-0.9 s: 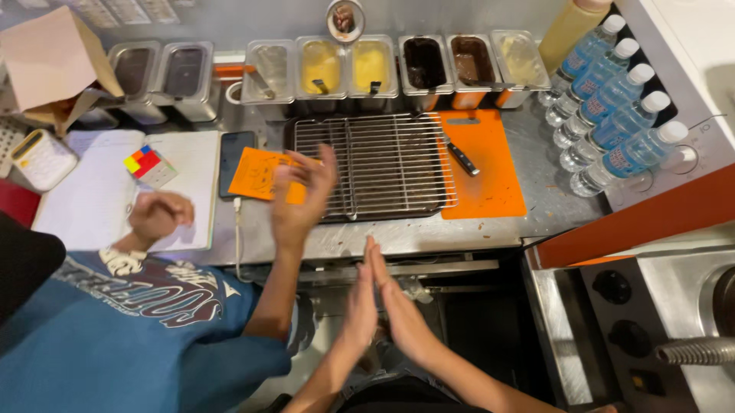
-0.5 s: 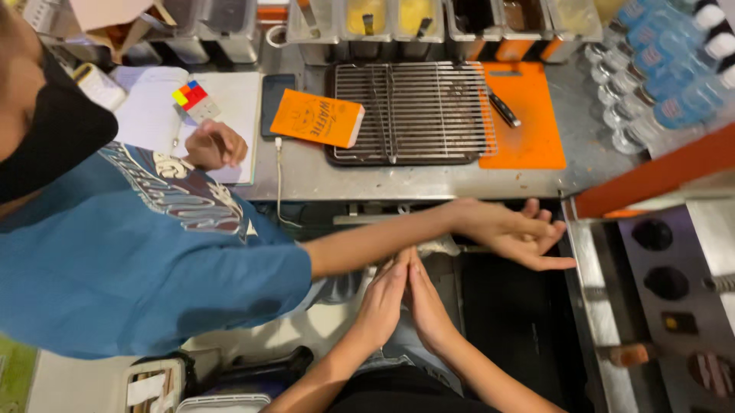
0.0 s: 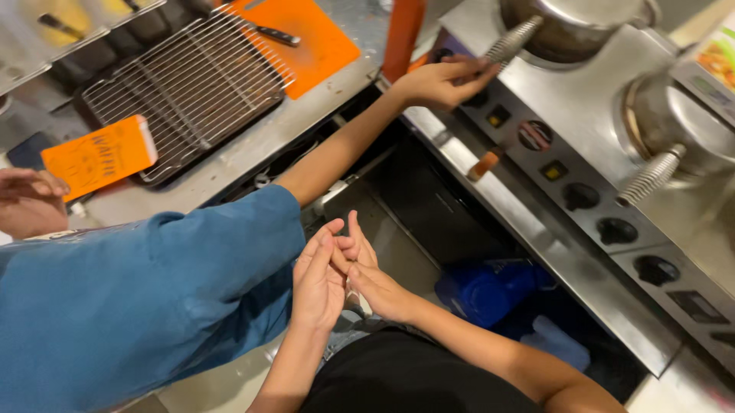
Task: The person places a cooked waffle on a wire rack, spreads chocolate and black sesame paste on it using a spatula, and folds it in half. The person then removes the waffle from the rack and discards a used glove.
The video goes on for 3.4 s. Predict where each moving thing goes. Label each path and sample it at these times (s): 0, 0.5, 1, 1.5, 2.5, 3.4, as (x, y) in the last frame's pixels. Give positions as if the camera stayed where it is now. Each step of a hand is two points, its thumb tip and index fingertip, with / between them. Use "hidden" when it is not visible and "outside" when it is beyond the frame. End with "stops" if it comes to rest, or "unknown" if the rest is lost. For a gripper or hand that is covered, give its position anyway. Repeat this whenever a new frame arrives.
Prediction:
left hand: (324, 238)/(339, 224) (435, 225)/(460, 223) (449, 244)/(466, 260) (470, 244)/(485, 231) (510, 271)/(524, 290) (516, 259)/(521, 302)
right hand: (349, 270)/(325, 245) (447, 280)/(415, 257) (439, 317)/(417, 288) (477, 306)/(446, 262) (522, 344)/(503, 321) (520, 336)/(497, 320)

